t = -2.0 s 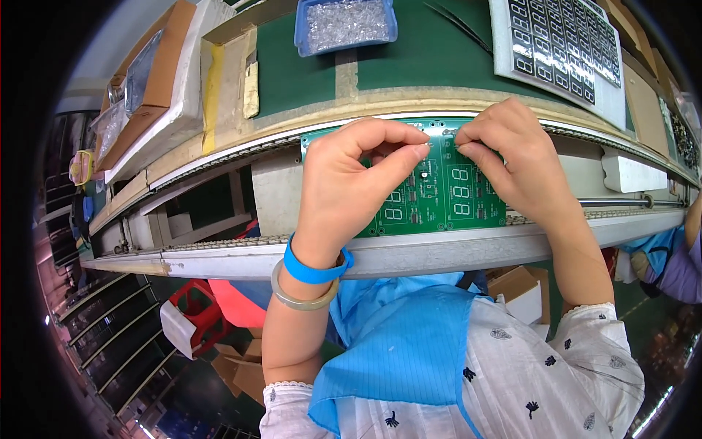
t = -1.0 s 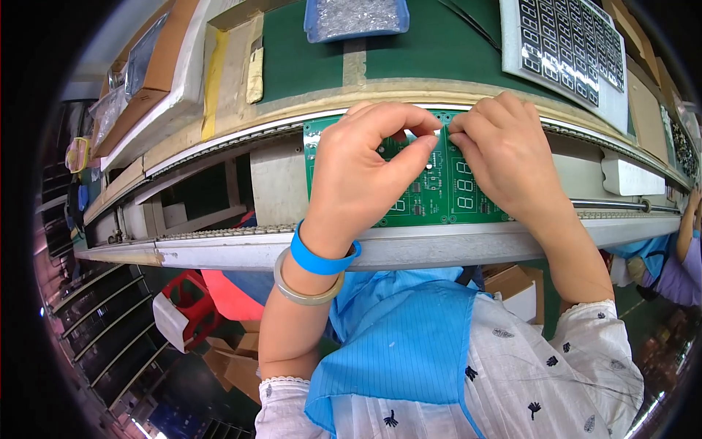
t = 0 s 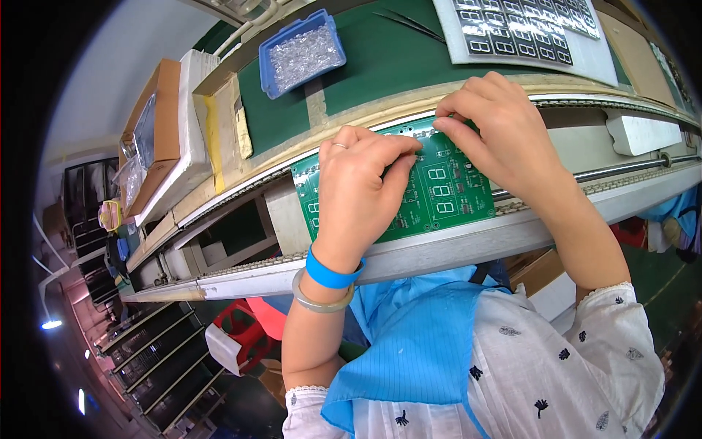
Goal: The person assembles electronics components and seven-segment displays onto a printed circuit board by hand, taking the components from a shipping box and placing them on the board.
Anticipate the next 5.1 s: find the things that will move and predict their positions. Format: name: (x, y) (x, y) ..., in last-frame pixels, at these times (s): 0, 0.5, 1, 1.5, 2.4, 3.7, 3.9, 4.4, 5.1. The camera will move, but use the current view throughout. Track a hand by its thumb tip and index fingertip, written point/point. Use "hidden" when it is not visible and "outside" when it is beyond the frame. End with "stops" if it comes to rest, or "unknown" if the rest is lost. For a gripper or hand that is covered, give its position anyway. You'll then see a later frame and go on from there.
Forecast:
black three-digit seven-segment display: (560, 48) (560, 48) (560, 48) (560, 48) (540, 84) (451, 188) (451, 186) (446, 188) (436, 193)
left hand: (409, 158)/(416, 151) (414, 159)/(421, 152) (414, 158)/(421, 148) (413, 164)/(409, 154) (455, 195)/(455, 173) (448, 267)/(427, 238) (448, 265)/(426, 239) (446, 264)/(426, 240) (443, 240)/(437, 204)
right hand: (446, 124)/(451, 115) (449, 120)/(452, 112) (450, 121)/(453, 112) (514, 71)/(515, 61) (558, 109)/(552, 83) (478, 210)/(455, 179) (480, 209)/(457, 177) (477, 211)/(454, 180) (489, 223)/(497, 200)

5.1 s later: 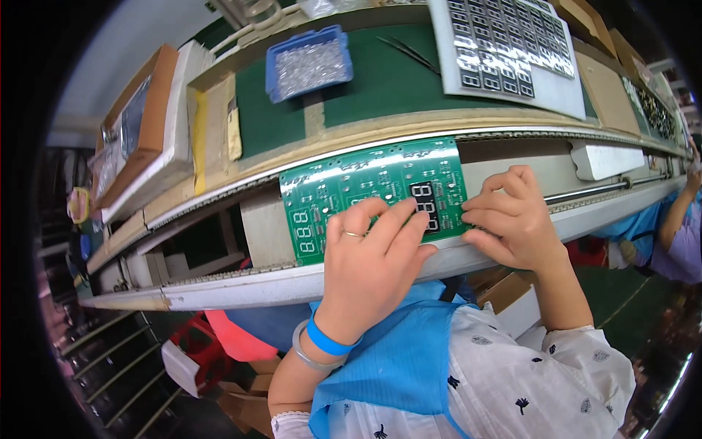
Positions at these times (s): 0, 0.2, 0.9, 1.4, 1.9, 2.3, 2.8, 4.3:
black three-digit seven-segment display: (424, 207) (426, 207) (423, 209) (425, 208) (450, 202) stops
black three-digit seven-segment display: (525, 82) (525, 82) (525, 82) (525, 82) (525, 82) (522, 77) (439, 225) (391, 212)
left hand: (425, 253)/(423, 218) (424, 247)/(429, 205) (411, 238)/(427, 202) (415, 237)/(430, 202) (445, 237)/(452, 197) (458, 247)/(455, 198) (434, 241)/(452, 240) (371, 274)/(350, 263)
right hand: (467, 238)/(474, 217) (462, 249)/(472, 224) (458, 254)/(468, 222) (460, 251)/(472, 220) (525, 97)/(525, 72) (535, 95)/(526, 75) (465, 241)/(457, 223) (410, 238)/(397, 198)

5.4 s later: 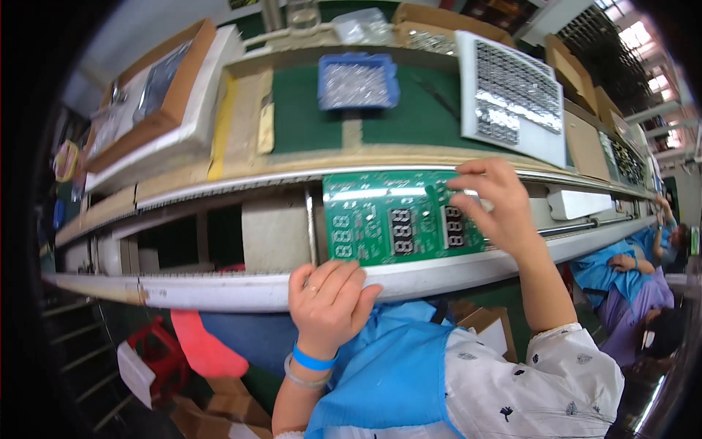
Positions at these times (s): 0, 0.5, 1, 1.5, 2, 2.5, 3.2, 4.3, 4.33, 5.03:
green printed circuit board: (406, 216) (406, 216) (406, 216) (406, 216) (406, 216) (406, 216) (406, 216) (590, 210) (594, 209) (618, 213)
black three-digit seven-segment display: (511, 130) (514, 130) (514, 129) (469, 209) (401, 321) (367, 233) (365, 234) hidden hidden hidden
left hand: (378, 283)/(362, 275) (387, 278)/(373, 274) (384, 276)/(376, 273) (418, 291)/(419, 278) (393, 327)/(398, 332) (373, 284)/(359, 266) (375, 284)/(361, 266) (338, 286)/(320, 265) (338, 285)/(320, 264) (333, 279)/(327, 266)
right hand: (460, 204)/(461, 185) (515, 148)/(514, 124) (515, 142)/(517, 123) (486, 227)/(482, 204) (421, 343)/(404, 311) (385, 259)/(369, 222) (381, 260)/(367, 223) (545, 212)/(551, 220) (550, 212)/(555, 221) (536, 214)/(535, 216)

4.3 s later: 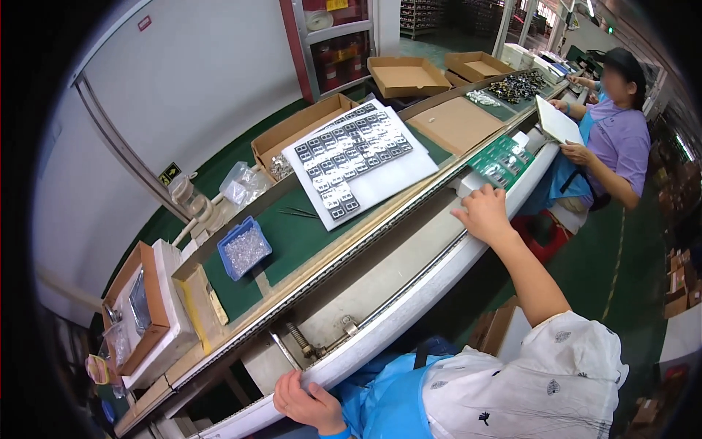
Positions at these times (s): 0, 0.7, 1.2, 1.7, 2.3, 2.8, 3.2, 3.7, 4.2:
green printed circuit board: (500, 162) (530, 137) stops
left hand: (311, 381)/(297, 374) (311, 379)/(304, 373) (316, 373)/(306, 371) outside outside outside outside (360, 399)/(357, 392) (363, 410)/(367, 404)
right hand: (453, 210)/(467, 210) (444, 221)/(448, 222) (433, 233)/(432, 228) (337, 325)/(335, 325) (325, 319)/(328, 303) (317, 310)/(326, 306) (317, 332)/(325, 327) (321, 350)/(325, 348) (322, 364)/(333, 358)

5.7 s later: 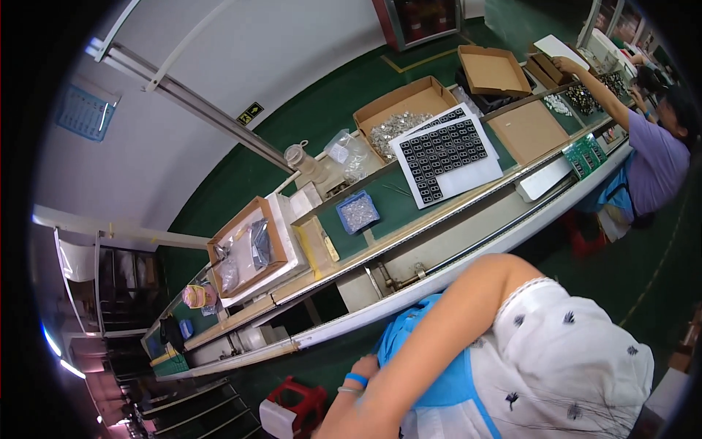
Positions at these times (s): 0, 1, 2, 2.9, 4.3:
white foam trays partly filled with displays: (445, 156) (435, 160) (480, 133) (493, 130) hidden
left hand: (384, 363)/(379, 362) (402, 193)/(387, 192) (453, 156)/(441, 149) (406, 309)/(407, 303) (399, 414)/(403, 413)
right hand: outside (469, 151)/(470, 149) (508, 121)/(510, 111) (407, 196)/(409, 187) (309, 386)/(308, 386)

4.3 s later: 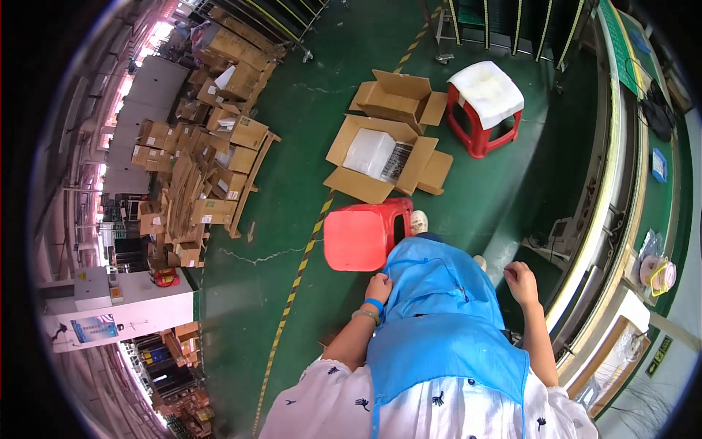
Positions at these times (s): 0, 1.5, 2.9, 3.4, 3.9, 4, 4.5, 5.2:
stack of display trays with bag of parts: (397, 161) (397, 158) (402, 165) (400, 164) (399, 161) (397, 158) (392, 153) (380, 151)
left hand: (392, 280)/(388, 278) (385, 175)/(392, 189) (389, 179)/(396, 190) (384, 180)/(397, 181) stops
right hand: (505, 274)/(506, 271) (414, 156)/(423, 168) (420, 157)/(425, 164) (416, 152)/(420, 159) (415, 155)/(426, 160) (413, 153)/(422, 157) (409, 148)/(415, 150) (406, 155)/(412, 158)

